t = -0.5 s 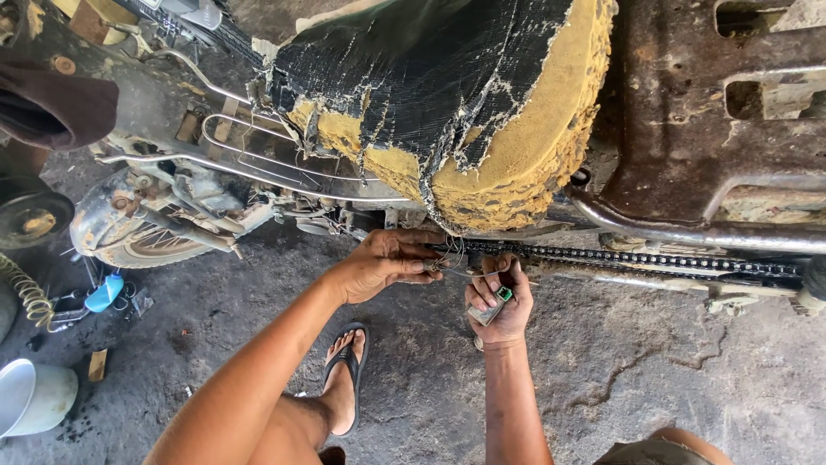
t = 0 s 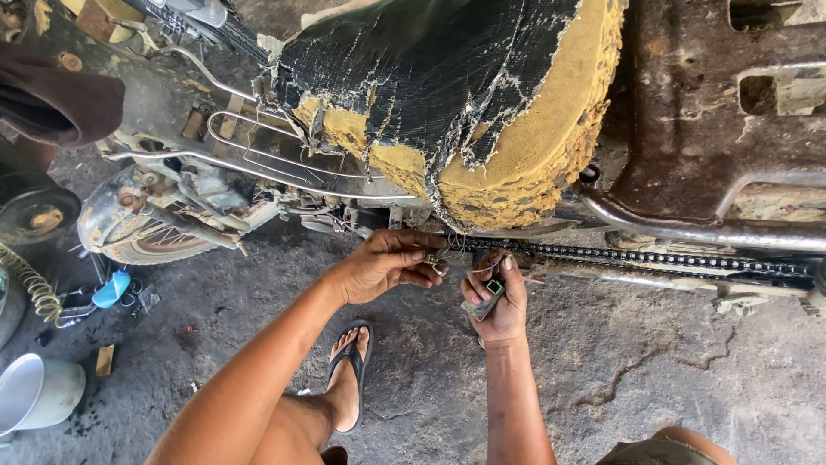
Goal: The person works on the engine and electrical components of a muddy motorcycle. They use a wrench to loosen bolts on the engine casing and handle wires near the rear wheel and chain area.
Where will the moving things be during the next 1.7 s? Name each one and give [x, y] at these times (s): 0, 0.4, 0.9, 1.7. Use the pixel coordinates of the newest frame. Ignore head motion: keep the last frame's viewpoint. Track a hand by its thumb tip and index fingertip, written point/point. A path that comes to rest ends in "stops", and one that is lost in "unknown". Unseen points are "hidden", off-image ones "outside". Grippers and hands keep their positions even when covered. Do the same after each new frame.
left hand: [422, 254]/[444, 242] [416, 249]/[432, 250] [435, 269]/[444, 251] [440, 264]/[448, 254]
right hand: [511, 259]/[497, 267] [497, 254]/[493, 262] [486, 254]/[487, 265] [465, 264]/[469, 265]

